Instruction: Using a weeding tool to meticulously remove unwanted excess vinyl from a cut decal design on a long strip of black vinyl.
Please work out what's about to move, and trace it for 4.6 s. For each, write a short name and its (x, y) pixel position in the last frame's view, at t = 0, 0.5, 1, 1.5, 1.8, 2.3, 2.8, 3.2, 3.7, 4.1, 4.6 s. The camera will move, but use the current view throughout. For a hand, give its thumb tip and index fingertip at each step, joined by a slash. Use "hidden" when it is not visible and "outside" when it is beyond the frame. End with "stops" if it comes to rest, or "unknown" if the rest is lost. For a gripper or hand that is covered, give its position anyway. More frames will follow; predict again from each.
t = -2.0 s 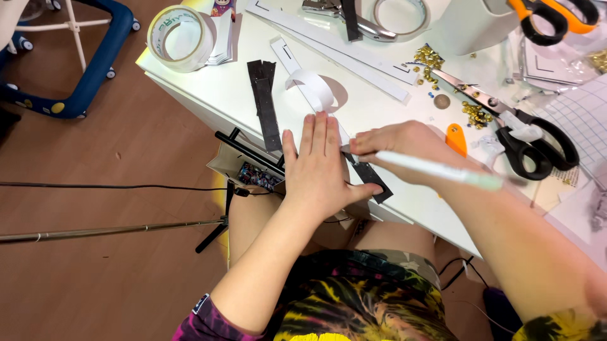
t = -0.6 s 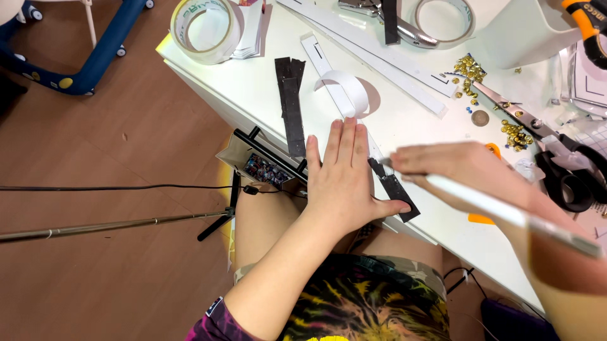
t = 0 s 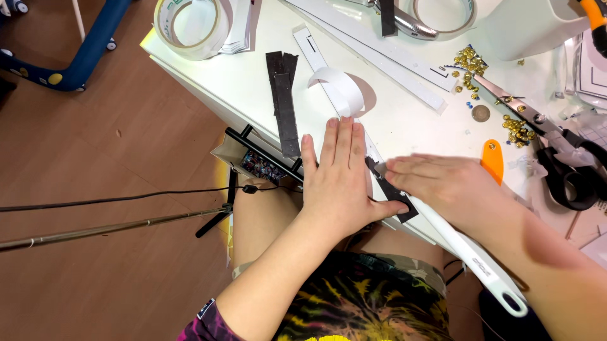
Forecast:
white Cricut weeding tool: (451, 236) (489, 233) (470, 211) (464, 239) (469, 229) (468, 213) (458, 221) (485, 195) (477, 238) (477, 245) (458, 247)
right hand: (405, 190)/(387, 177) (424, 203)/(401, 187) (408, 185)/(385, 173) (416, 200)/(396, 182) (416, 196)/(393, 181) (408, 184)/(389, 172) (407, 179)/(386, 168) (404, 184)/(393, 174) (422, 208)/(396, 193) (421, 209)/(397, 194) (410, 206)/(390, 190)

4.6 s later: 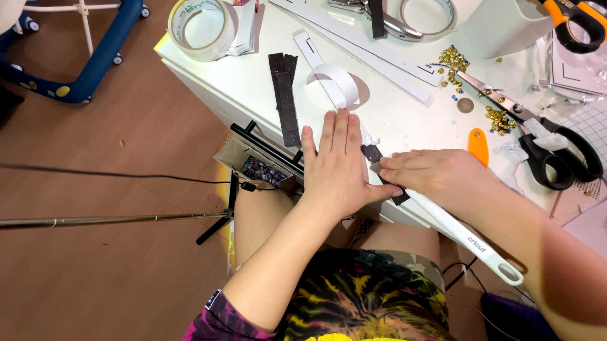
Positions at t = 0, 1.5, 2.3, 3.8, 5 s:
white Cricut weeding tool: (448, 222) (465, 169) (455, 184) (437, 202) (482, 179)
long black vinyl strip with curled white backing: (347, 109) (348, 107) (349, 107) (359, 126) (367, 128)
left hand: (400, 191)/(350, 115) (400, 190)/(351, 112) (399, 189)/(355, 114) (400, 194)/(405, 184) (405, 193)/(407, 186)
right hand: (403, 187)/(383, 173) (402, 179)/(393, 184) (395, 169)/(383, 159) (398, 160)/(382, 151) (405, 171)/(395, 163)

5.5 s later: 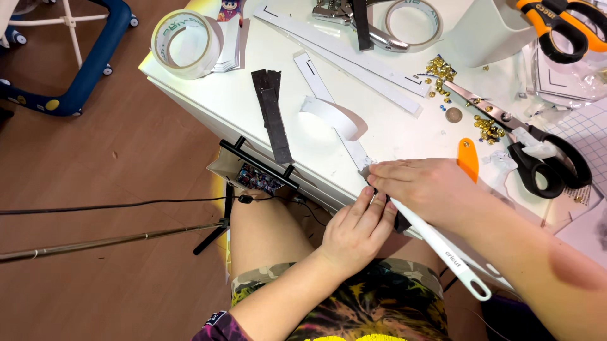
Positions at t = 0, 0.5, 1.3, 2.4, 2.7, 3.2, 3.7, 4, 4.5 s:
white Cricut weeding tool: (427, 232) (443, 166) (422, 220) (443, 199) (459, 201) (442, 222) (461, 189) (444, 235) (435, 230)
left hand: (392, 210)/(392, 205) (389, 206)/(389, 202) (393, 199)/(391, 202) (388, 204)/(385, 207) (385, 201)/(380, 210) (391, 203)/(383, 214) (393, 203)/(386, 210) (388, 203)/(385, 212) (390, 204)/(382, 215)
right hand: (385, 193)/(375, 183) (381, 165)/(372, 157) (389, 181)/(380, 174) (395, 180)/(375, 166) (393, 185)/(382, 171) (403, 182)/(385, 172) (394, 175)/(383, 170) (398, 203)/(378, 185) (399, 191)/(376, 178)

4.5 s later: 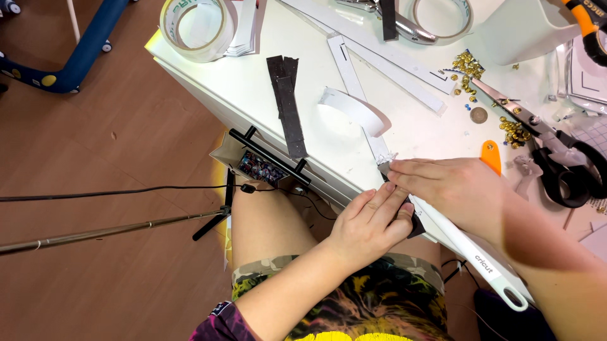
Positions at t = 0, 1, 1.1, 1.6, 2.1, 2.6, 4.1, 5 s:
white Cricut weeding tool: (453, 235) (429, 213) (451, 190) (454, 228) (433, 232) (477, 183) (434, 218) (432, 216)
left hand: (410, 207)/(401, 217) (412, 207)/(400, 217) (411, 206)/(402, 213) (411, 204)/(401, 215) (405, 203)/(398, 211) (413, 203)/(407, 208) (409, 200)/(402, 206) (410, 203)/(405, 203)
right hand: (417, 192)/(393, 178) (401, 178)/(381, 157) (397, 166)/(383, 157) (409, 198)/(394, 178) (405, 188)/(391, 165) (405, 170)/(395, 161) (407, 180)/(395, 171) (399, 172)/(384, 162)

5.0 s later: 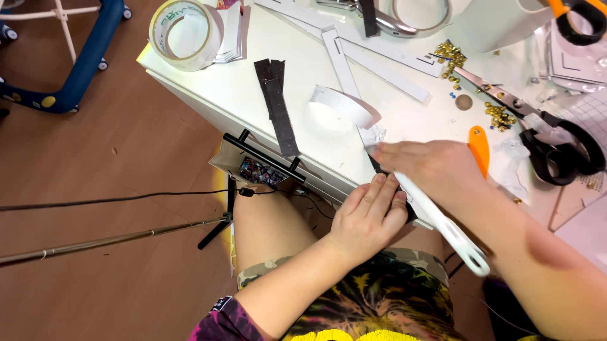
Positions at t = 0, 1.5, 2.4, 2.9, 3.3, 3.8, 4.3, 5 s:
white Cricut weeding tool: (429, 208) (440, 203) (521, 213) (516, 259) (497, 278) (460, 235) (497, 267) (433, 198)
long black vinyl strip with curled white backing: (366, 125) (368, 131) (362, 145) (357, 142) (357, 143) (353, 138) stops
left hand: (405, 197)/(400, 198) (409, 194)/(403, 201) (401, 216)/(398, 172) (403, 205)/(396, 182) (404, 232)/(412, 226) (406, 234)/(412, 223) (401, 237)/(410, 225) (402, 237)/(408, 227)
right hand: (394, 168)/(378, 159) (410, 163)/(399, 159) (428, 171)/(428, 158) (446, 206)/(436, 196) (449, 229)/(430, 220) (414, 195)/(402, 189) (445, 225)/(425, 218) (397, 162)/(377, 158)

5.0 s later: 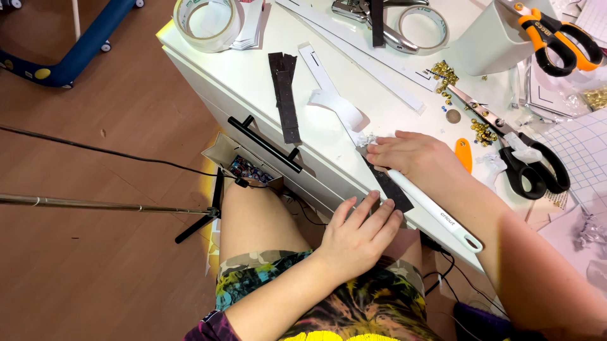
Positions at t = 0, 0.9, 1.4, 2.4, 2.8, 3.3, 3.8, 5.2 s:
white Cricut weeding tool: (420, 197) (450, 236) (420, 203) (424, 201) (420, 195) (422, 150) (429, 194) (428, 196)
left hand: (391, 223)/(397, 215) (394, 223)/(395, 215) (394, 219)/(395, 214) (379, 195)/(386, 170) (378, 192)/(386, 171) (391, 204)/(385, 171) (388, 204)/(386, 173) (380, 198)/(384, 171)
right hand: (391, 161)/(372, 157) (414, 195)/(395, 191) (389, 162)/(373, 158) (390, 165)/(378, 161) (382, 157)/(372, 156) (374, 142)/(365, 138) (391, 168)/(380, 164) (384, 168)/(373, 163)

